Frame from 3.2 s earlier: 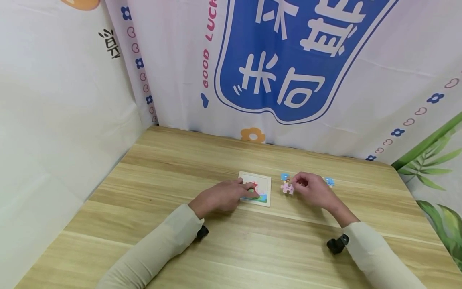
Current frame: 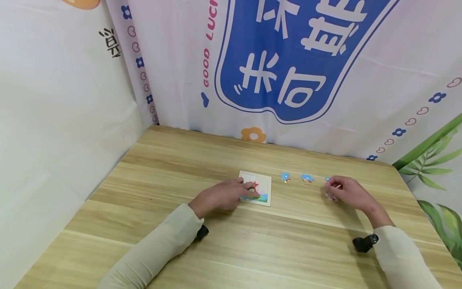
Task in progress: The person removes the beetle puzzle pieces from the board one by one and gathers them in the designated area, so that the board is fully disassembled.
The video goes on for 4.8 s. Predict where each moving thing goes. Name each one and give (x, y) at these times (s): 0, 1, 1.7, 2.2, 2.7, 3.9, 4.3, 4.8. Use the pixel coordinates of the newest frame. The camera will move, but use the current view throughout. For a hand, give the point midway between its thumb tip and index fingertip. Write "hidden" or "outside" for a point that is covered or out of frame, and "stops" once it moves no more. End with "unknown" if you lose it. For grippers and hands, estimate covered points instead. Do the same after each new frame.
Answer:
red spotted puzzle piece: (254, 185) (254, 185) (254, 185) (253, 187) (253, 187) (254, 186) (259, 186) (277, 188)
right hand: (318, 188) (263, 190) (253, 187) (253, 188) (252, 189) (253, 183) (257, 181) (275, 184)

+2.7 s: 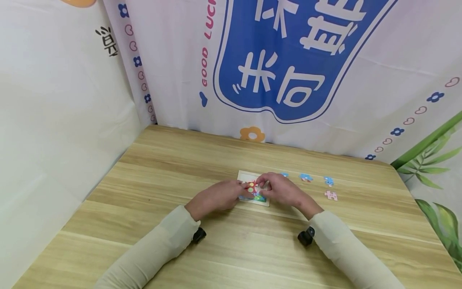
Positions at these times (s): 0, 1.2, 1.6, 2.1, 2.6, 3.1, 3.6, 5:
red spotted puzzle piece: (252, 187) (253, 186) (257, 186) (275, 188) (296, 191) (309, 191) stops
right hand: (251, 189) (251, 183) (256, 181) (274, 183) (294, 187) (305, 187) stops

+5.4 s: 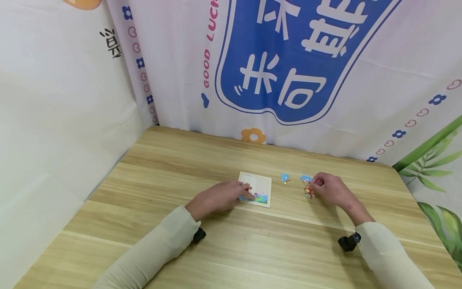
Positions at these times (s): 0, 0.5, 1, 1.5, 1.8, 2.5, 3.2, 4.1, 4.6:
blue, orange and red puzzle piece: hidden hidden (245, 186) (245, 186) (245, 187) (245, 186) (245, 186) (273, 188) (284, 190)
right hand: (303, 186) (272, 186) (252, 192) (247, 190) (246, 191) (246, 190) (244, 186) (271, 186) (283, 189)

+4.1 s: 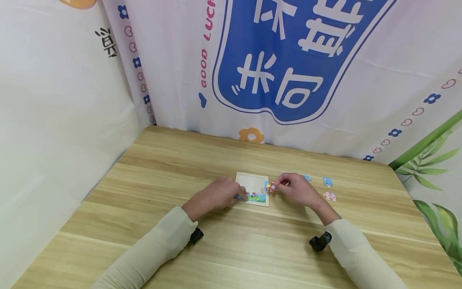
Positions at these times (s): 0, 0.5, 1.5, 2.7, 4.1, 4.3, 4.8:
blue, orange and red puzzle piece: (271, 187) (282, 189) (283, 187) hidden hidden hidden hidden
right hand: (269, 186) (281, 188) (283, 188) (258, 199) stops

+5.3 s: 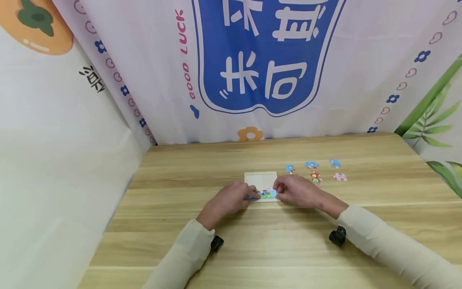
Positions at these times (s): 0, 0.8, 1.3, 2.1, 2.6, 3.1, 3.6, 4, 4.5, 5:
pink, blue and green corner puzzle piece: (272, 193) (273, 193) (273, 192) (291, 189) (309, 188) (327, 189) (339, 190) (344, 191) stops
right hand: (269, 193) (269, 190) (269, 189) (287, 186) (306, 184) (323, 184) (335, 186) (339, 187) stops

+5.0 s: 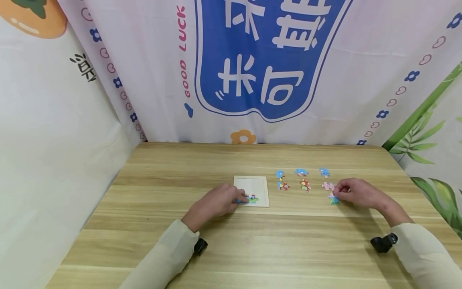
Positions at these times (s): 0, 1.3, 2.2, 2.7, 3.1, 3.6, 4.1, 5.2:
green and purple puzzle piece: (253, 199) (253, 199) (251, 199) (250, 200) (250, 199) (250, 199) (252, 198) (302, 203)
right hand: (328, 195) (255, 196) (248, 199) (247, 199) (247, 199) (247, 196) (250, 193) (298, 197)

